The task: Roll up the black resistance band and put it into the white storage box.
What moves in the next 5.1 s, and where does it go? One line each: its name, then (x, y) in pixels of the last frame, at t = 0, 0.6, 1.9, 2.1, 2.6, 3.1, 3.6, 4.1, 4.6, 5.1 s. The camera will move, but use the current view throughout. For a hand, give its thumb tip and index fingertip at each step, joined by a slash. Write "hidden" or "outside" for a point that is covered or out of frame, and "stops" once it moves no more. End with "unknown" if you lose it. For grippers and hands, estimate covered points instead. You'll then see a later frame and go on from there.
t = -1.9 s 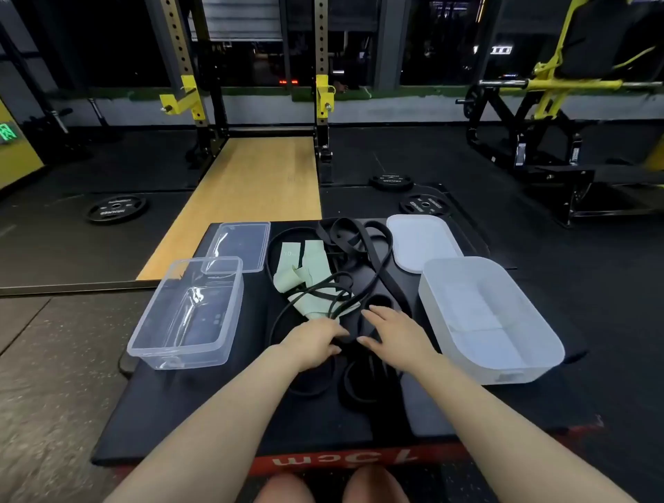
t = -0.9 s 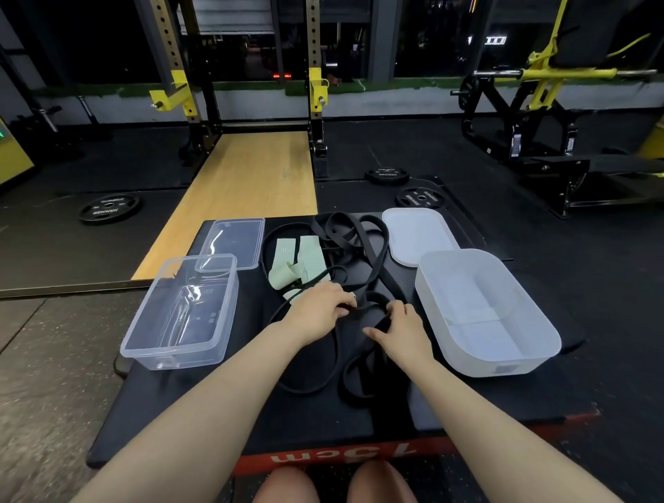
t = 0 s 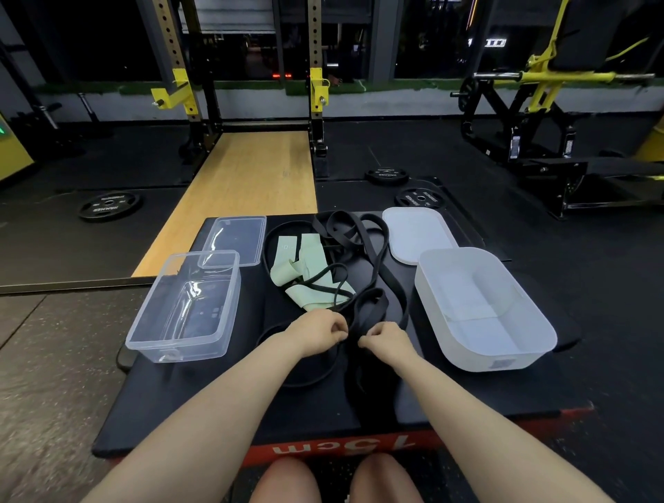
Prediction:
wide black resistance band: (369, 306) (365, 303) (377, 323) (380, 323) (380, 318) (380, 313) (378, 305) (373, 296) (373, 291) (369, 291)
thin black resistance band: (311, 296) (311, 296) (311, 296) (311, 296) (311, 296) (311, 296) (316, 295) (317, 291) (316, 287) (297, 286)
left hand: (345, 332)/(345, 336) (366, 313)/(370, 315) (386, 357)/(385, 356) (362, 326)/(365, 334) (380, 306)/(390, 322) (398, 339)/(394, 335) (325, 313)/(337, 307) (341, 307)/(352, 301) (331, 309)/(330, 305) (283, 306)/(287, 298)
right hand: (358, 343)/(364, 343) (369, 291)/(368, 303) (376, 319)/(369, 325) (379, 321)/(375, 327) (370, 343)/(382, 344) (377, 314)/(382, 329) (382, 322)/(402, 303) (367, 308)/(362, 293) (360, 298)/(360, 300) (366, 308)/(360, 300)

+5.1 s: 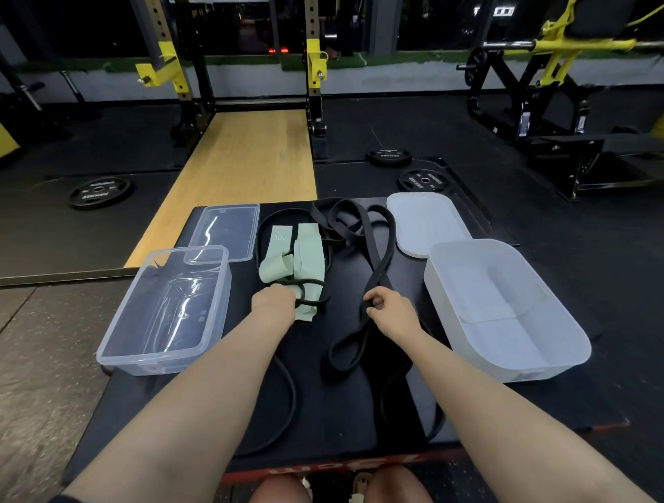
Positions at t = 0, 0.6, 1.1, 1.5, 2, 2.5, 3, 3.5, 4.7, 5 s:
wide black resistance band: (373, 290) (368, 290) (370, 294) (373, 296) (374, 291) (366, 289) (364, 287) (384, 311) (362, 321) (367, 318)
left hand: (277, 309)/(282, 299) (348, 306)/(337, 312) (362, 287)/(357, 284) (357, 285)/(360, 286) (381, 298)/(375, 300) (358, 259)/(365, 274) (370, 264)/(377, 261) (388, 321)/(394, 318) (365, 294)/(370, 296) (372, 309)/(382, 317)
right hand: (370, 309)/(363, 300) (369, 301)/(365, 288) (401, 296)/(393, 284) (389, 287)/(391, 298) (378, 266)/(387, 287) (360, 282)/(354, 275) (384, 258)/(366, 286) (369, 270)/(366, 279) (392, 269)/(371, 286) (361, 272)/(353, 282)

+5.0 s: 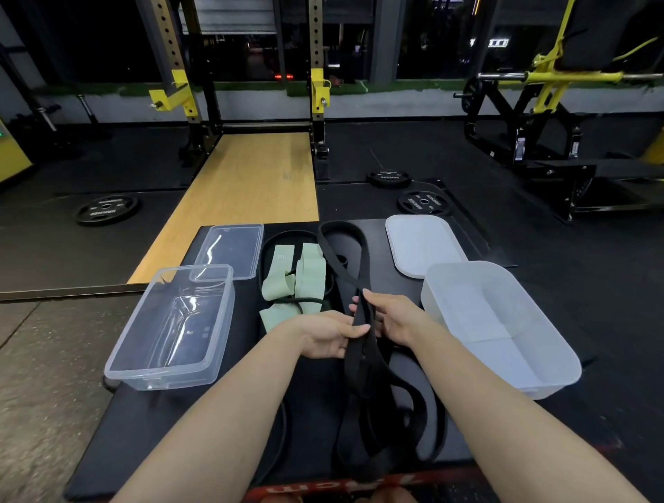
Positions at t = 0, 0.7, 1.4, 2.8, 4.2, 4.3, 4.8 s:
wide black resistance band: (365, 337) (371, 339) (371, 349) (366, 332) (359, 299) (359, 294) (355, 285)
left hand: (371, 328)/(380, 336) (352, 287)/(362, 291) (368, 319)/(369, 321) (376, 288)/(376, 286) (362, 255)/(377, 261) (363, 252)/(377, 256) (357, 235)/(366, 233)
right hand: (360, 292)/(352, 301) (361, 341)/(359, 335) (363, 302)/(366, 303) (367, 273)/(366, 284) (369, 239)/(372, 238) (370, 237)/(372, 235) (358, 231)/(354, 236)

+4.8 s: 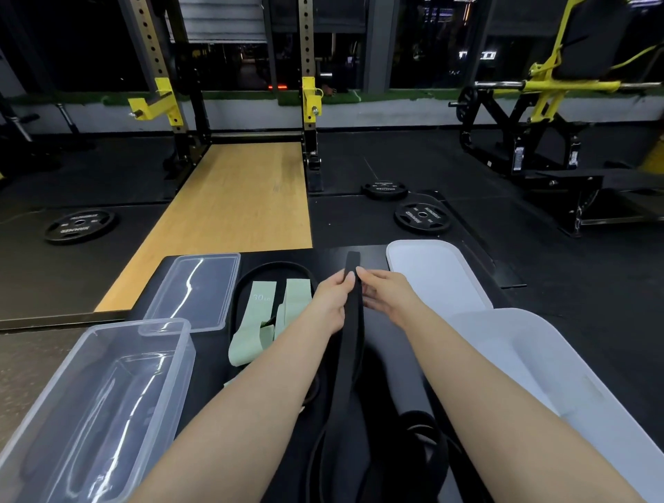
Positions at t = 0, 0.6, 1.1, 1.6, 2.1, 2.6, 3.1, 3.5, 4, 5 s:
wide black resistance band: (351, 342) (359, 328) (357, 316) (352, 315) (349, 307) (351, 316) (351, 321) (352, 330) (345, 339) (359, 365)
left hand: (353, 276)/(364, 272) (345, 251)/(357, 240) (341, 249)/(352, 248) (344, 263)/(346, 257) (339, 236)/(336, 224) (332, 258)/(328, 248) (344, 277)/(346, 274) (348, 271)/(346, 269) (347, 272)/(347, 272) (355, 288)/(348, 282)
right hand: (354, 271)/(350, 277) (352, 285)/(355, 280) (350, 275)/(349, 273) (343, 265)/(343, 262) (341, 268)/(338, 264) (346, 265)/(352, 262) (349, 264)/(349, 259) (351, 275)/(348, 284) (347, 305)/(345, 301) (364, 300)/(352, 325)

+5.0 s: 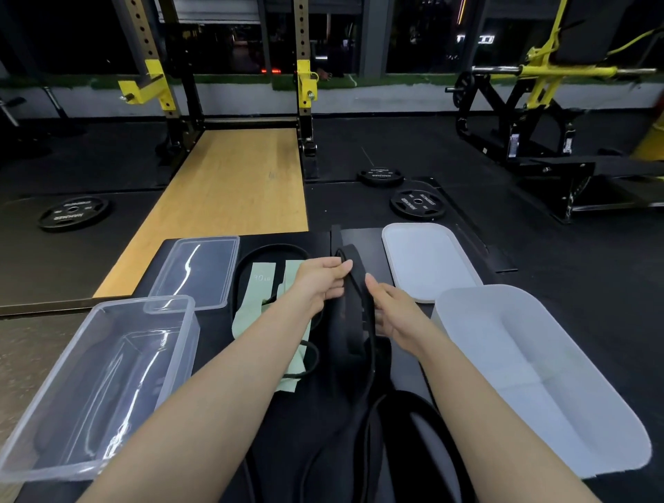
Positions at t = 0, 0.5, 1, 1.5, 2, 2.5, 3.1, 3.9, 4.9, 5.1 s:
wide black resistance band: (357, 337) (367, 344) (366, 352) (365, 353) (355, 364) (356, 362) (372, 381) (368, 386) (375, 425) (374, 434)
left hand: (353, 265)/(346, 261) (346, 257)/(337, 259) (353, 310)/(358, 299) (368, 294)/(370, 291) (341, 271)/(362, 271) (347, 277)/(357, 278) (354, 315)/(375, 339) (351, 316)/(358, 324) (377, 359)/(389, 372) (375, 376)/(398, 392)
right hand: (361, 277)/(350, 301) (355, 313)/(357, 299) (369, 304)/(358, 303) (376, 293)/(371, 284) (368, 326)/(355, 343) (368, 333)/(356, 337) (367, 336)/(362, 335) (372, 353)/(371, 345) (378, 372)/(392, 366) (375, 371)/(387, 361)

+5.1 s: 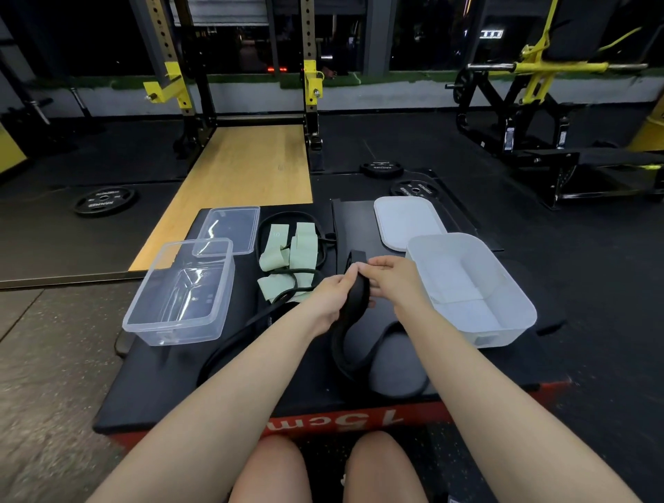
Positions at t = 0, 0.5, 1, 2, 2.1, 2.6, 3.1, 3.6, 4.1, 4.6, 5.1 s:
wide black resistance band: (355, 303) (354, 298) (355, 293) (354, 297) (354, 298) (351, 303) (361, 291) (352, 317) (350, 314) (341, 323) (345, 316)
left hand: (355, 264)/(371, 281) (359, 265)/(371, 273) (336, 236)/(358, 237) (344, 250)/(362, 256) (344, 251)/(361, 255) (335, 258)/(354, 260) (349, 219)/(367, 228) (347, 284)/(365, 288) (339, 288)/(350, 308) (341, 289)/(349, 288) (340, 257)/(348, 261)
right hand: (356, 265)/(365, 263) (357, 244)/(360, 247) (355, 276)/(364, 275) (348, 289)/(358, 288) (348, 290)/(361, 286) (349, 305)/(345, 312) (360, 281)/(353, 298) (361, 290)/(339, 322) (354, 283)/(347, 277) (338, 317)/(335, 315) (343, 324)/(335, 322)

